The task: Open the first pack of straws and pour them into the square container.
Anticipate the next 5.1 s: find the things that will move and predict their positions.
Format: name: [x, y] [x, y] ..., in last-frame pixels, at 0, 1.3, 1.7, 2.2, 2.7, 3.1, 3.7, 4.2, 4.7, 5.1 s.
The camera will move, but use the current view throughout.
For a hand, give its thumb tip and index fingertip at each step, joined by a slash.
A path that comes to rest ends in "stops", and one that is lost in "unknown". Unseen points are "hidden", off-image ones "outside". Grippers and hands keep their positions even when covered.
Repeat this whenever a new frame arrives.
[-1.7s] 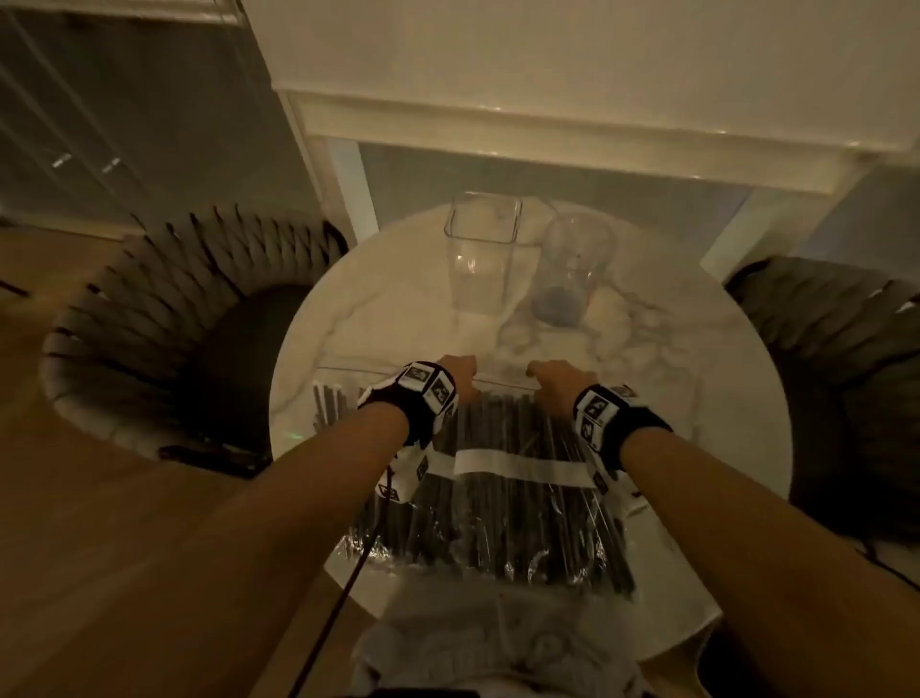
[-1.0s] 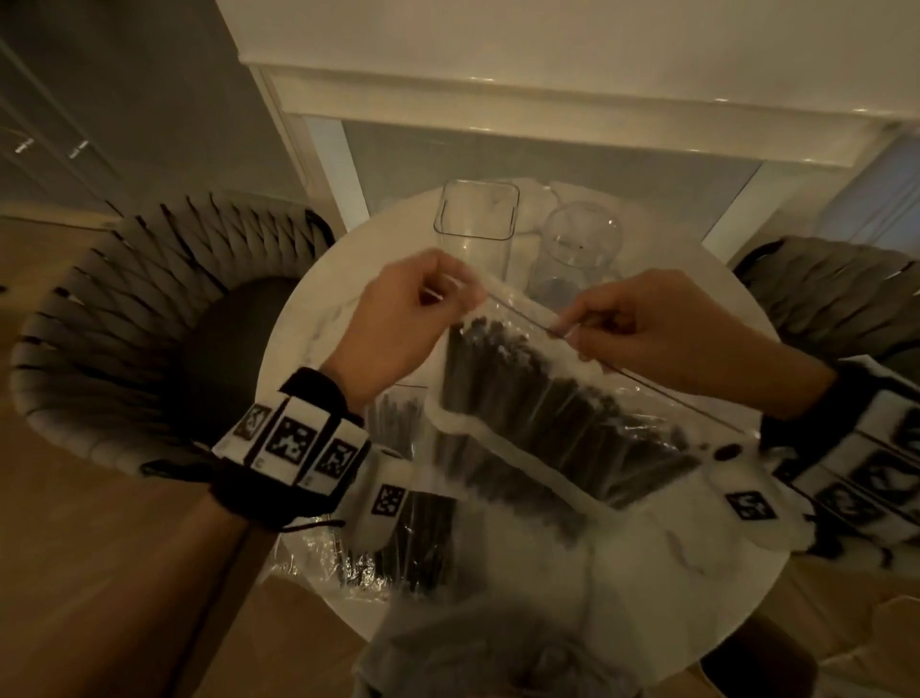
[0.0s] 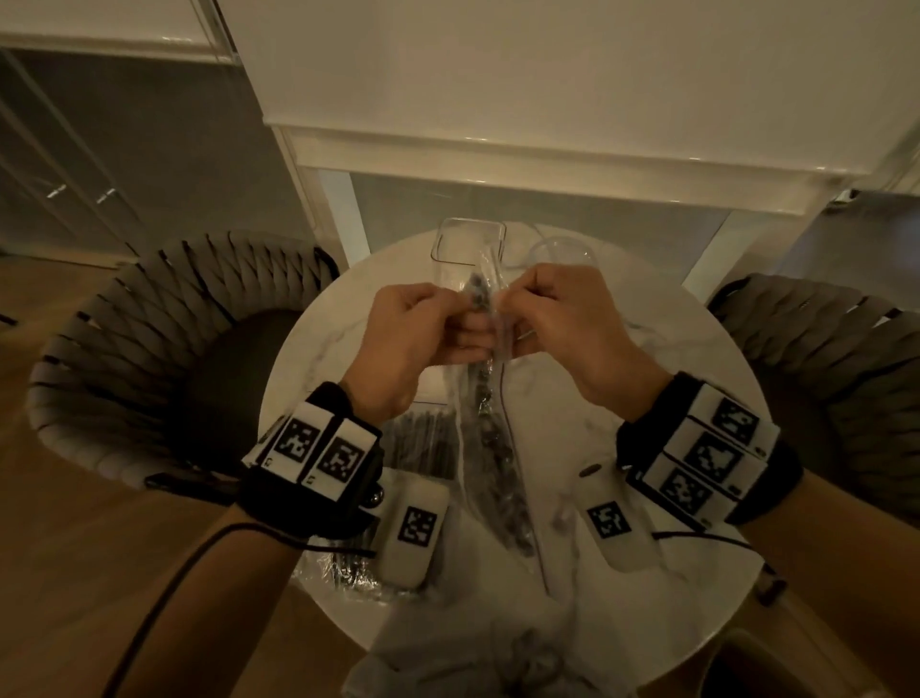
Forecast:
clear zip bag for straws: [496, 432] [505, 414] [491, 388] [493, 367] [499, 382] [501, 421] [505, 368] [519, 393] [550, 313] [536, 218]
bundle of wrapped black straws: [496, 446] [505, 421] [491, 388] [486, 361] [499, 379] [504, 400] [495, 368] [519, 383] [528, 273] [523, 243]
left hand: [466, 298]/[479, 309] [469, 307]/[481, 307] [413, 334]/[456, 290] [416, 360]/[420, 286] [465, 415]/[457, 313] [458, 434]/[466, 388] [469, 421]/[460, 319] [506, 428]/[492, 347] [489, 248]/[462, 233] [510, 251]/[490, 171]
right hand: [503, 305]/[500, 317] [529, 311]/[530, 294] [538, 334]/[531, 302] [593, 330]/[579, 326] [580, 359]/[567, 359] [552, 372]/[534, 373] [532, 326]/[518, 308] [553, 369]/[549, 373] [551, 277]/[546, 278] [533, 187]/[529, 189]

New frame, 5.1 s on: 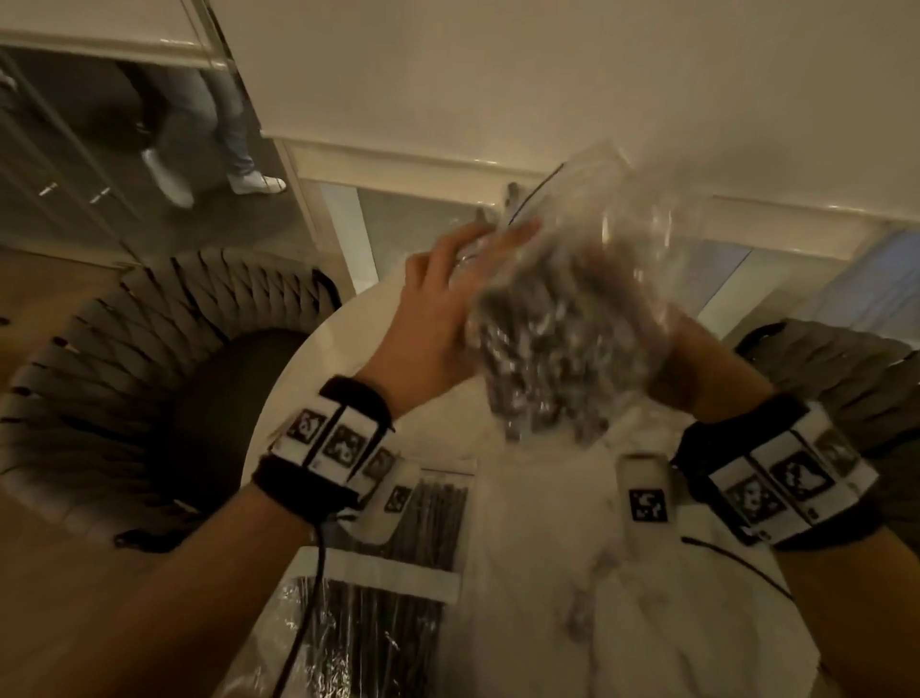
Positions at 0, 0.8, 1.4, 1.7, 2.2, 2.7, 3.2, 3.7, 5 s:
clear zip bag for straws: [572, 309] [464, 169] [478, 159] [495, 167] [496, 156] [492, 160] [518, 158] [507, 185] [490, 171]
bundle of wrapped black straws: [553, 338] [470, 187] [480, 184] [494, 207] [491, 235] [489, 240] [494, 248] [491, 255] [482, 281]
left hand: [537, 344]/[515, 240] [482, 194]/[475, 185] [471, 214]/[459, 173] [503, 226]/[474, 181] [487, 212]/[473, 163] [478, 205]/[470, 162] [484, 174]/[478, 149] [475, 192]/[467, 167] [465, 184]/[462, 163]
right hand: [570, 274]/[567, 279] [477, 227]/[509, 172] [490, 210]/[521, 176] [496, 217]/[531, 190] [502, 210]/[526, 196] [501, 225]/[525, 207] [503, 228]/[526, 195] [504, 234]/[524, 209] [505, 216]/[510, 215]

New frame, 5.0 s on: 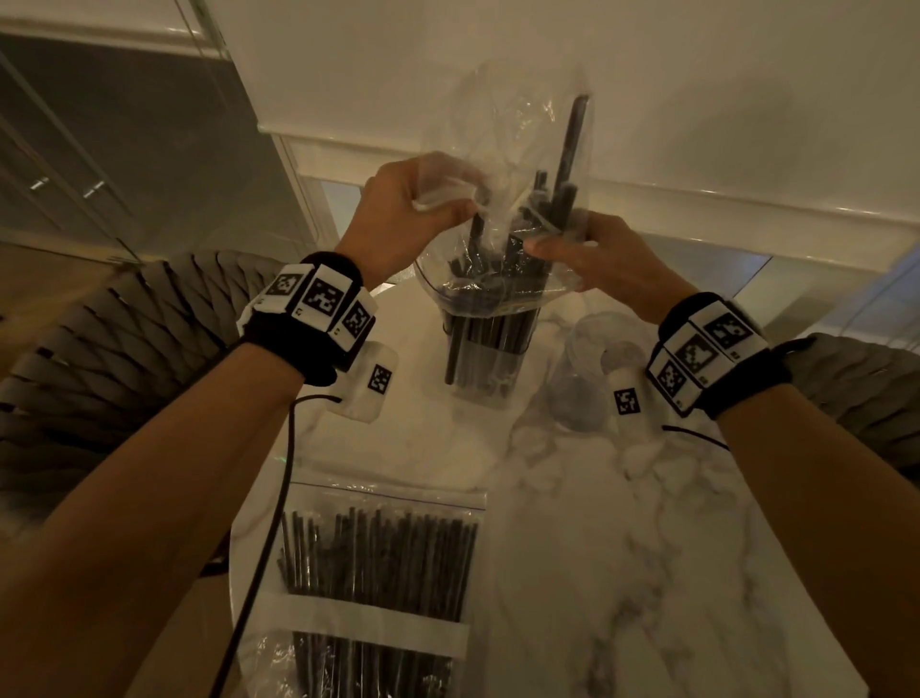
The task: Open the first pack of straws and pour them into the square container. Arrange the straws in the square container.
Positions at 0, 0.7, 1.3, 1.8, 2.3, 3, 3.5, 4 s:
clear zip bag for straws: [510, 187] [533, 155] [532, 200] [517, 113] [636, 20] [589, 153] [589, 600] [587, 564]
bundle of wrapped black straws: [496, 302] [490, 320] stops
single black straw: hidden hidden hidden hidden [602, 207] [498, 540] [498, 540] [475, 438]
left hand: [482, 203]/[479, 177] [510, 195]/[501, 167] [510, 215]/[492, 156] [475, 156]/[454, 138] outside [489, 152]/[514, 121] [446, 496]/[463, 467] [449, 425]/[457, 408]
right hand: [526, 238]/[531, 234] [538, 213]/[533, 205] [540, 235]/[539, 238] [578, 174]/[595, 198] [815, 12]/[777, 15] [568, 335]/[662, 204] [667, 625]/[627, 543] [606, 522]/[605, 478]

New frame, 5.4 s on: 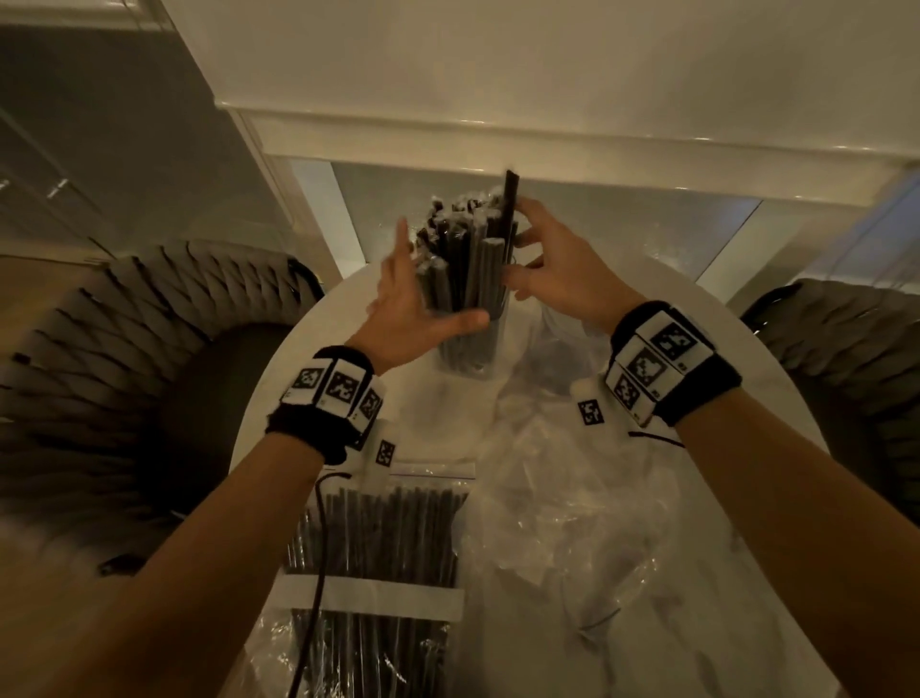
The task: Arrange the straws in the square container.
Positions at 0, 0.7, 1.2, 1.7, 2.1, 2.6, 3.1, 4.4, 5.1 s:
left hand: [493, 307]/[403, 219] [467, 324]/[413, 238] [441, 290]/[440, 245] [467, 286]/[460, 274] [453, 288]/[455, 276] [457, 280]/[444, 267] [492, 288]/[434, 191] [430, 294]/[428, 266] [455, 285]/[460, 283]
right hand: [491, 270]/[497, 201] [489, 289]/[515, 206] [506, 274]/[493, 253] [466, 283]/[473, 265] [490, 311]/[495, 290] [480, 249]/[491, 236] [485, 243]/[506, 169] [515, 277]/[514, 257] [465, 276]/[474, 270]

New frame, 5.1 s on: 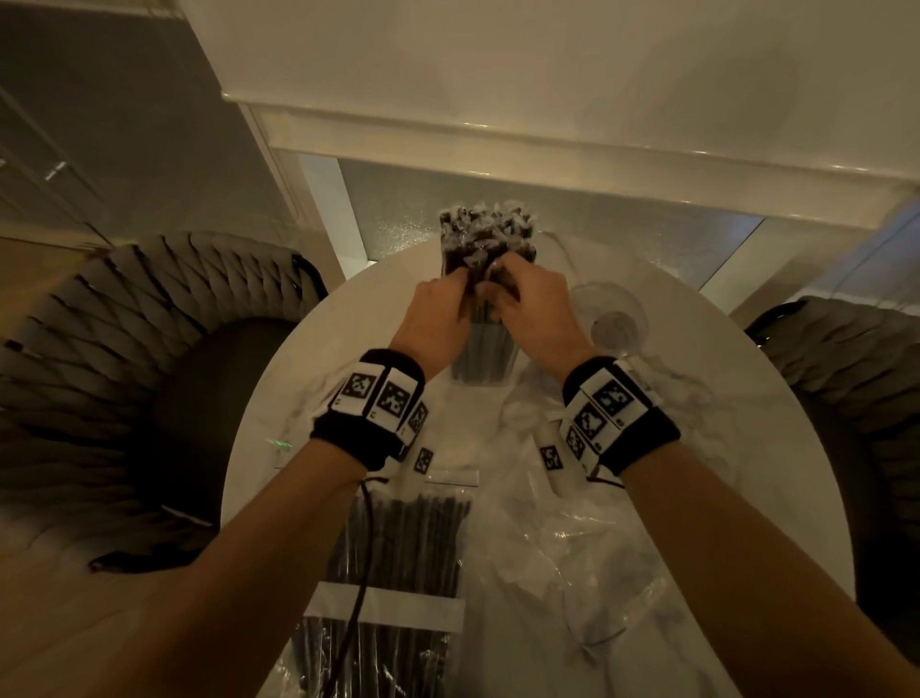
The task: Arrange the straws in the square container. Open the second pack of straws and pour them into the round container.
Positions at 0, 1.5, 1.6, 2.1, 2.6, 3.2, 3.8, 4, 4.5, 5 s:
zip pack of thin black straws: [385, 602] [385, 602] [385, 602] [379, 618] [361, 632] [171, 628] [108, 628] [111, 595] [145, 538] [244, 456]
left hand: [469, 291]/[474, 289] [463, 318]/[469, 319] [472, 319]/[479, 317] [351, 506]/[321, 449] [317, 490]/[294, 462] [255, 350]/[254, 329] [224, 345]/[241, 341] [237, 386]/[259, 380] [239, 335]/[202, 325] [254, 342]/[288, 336]
right hand: [481, 282]/[490, 276] [522, 305]/[540, 290] [526, 285]/[532, 281] [422, 511]/[413, 458] [439, 516]/[437, 504] [293, 463]/[308, 389] [225, 459]/[220, 381] [196, 416]/[245, 383] [324, 350]/[328, 384] [392, 385]/[402, 351]

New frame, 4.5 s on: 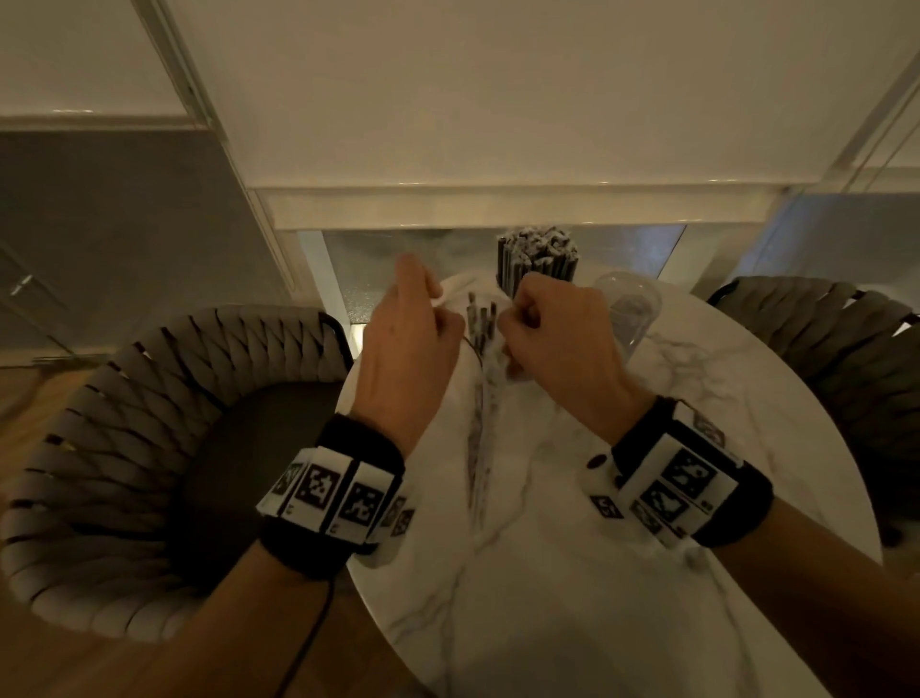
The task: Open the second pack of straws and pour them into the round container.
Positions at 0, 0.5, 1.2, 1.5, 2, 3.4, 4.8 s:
zip pack of thin black straws: [480, 410] [480, 381] [479, 380] [494, 396] [488, 392] [478, 382] [542, 413]
left hand: [447, 306]/[438, 294] [434, 321]/[455, 315] [430, 333]/[427, 306] [458, 353]/[469, 322] [418, 395]/[454, 318] [481, 420]/[409, 322] [535, 434]/[520, 413]
right hand: [508, 306]/[521, 326] [534, 339]/[537, 312] [560, 347]/[545, 330] [544, 318]/[537, 331] [575, 336]/[572, 338] [518, 320]/[509, 313] [607, 394]/[589, 382]

